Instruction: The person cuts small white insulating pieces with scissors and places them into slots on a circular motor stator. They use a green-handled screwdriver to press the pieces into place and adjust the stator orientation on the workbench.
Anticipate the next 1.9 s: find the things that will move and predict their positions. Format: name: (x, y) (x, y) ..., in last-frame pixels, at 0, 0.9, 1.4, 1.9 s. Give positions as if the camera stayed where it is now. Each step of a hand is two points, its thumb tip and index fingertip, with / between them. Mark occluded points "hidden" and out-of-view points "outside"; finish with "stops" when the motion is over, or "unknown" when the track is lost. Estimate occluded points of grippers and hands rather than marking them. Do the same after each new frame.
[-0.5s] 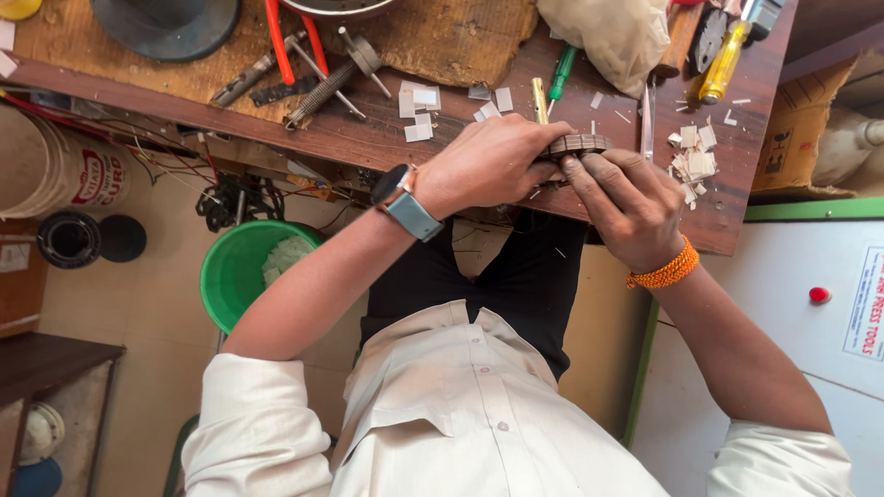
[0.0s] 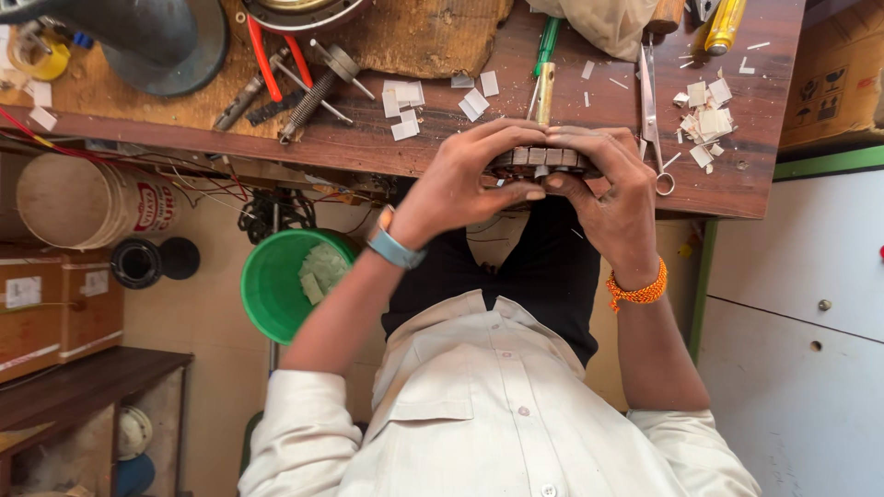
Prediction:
circular motor stator with shaft: (540, 159) (554, 186) (542, 205) (548, 212)
left hand: (536, 193)/(542, 138) (551, 202)/(540, 168) (534, 230)/(527, 190) (548, 237)/(536, 199)
right hand: (539, 178)/(556, 133) (555, 189)/(570, 169) (543, 212)/(576, 170) (553, 216)/(571, 197)

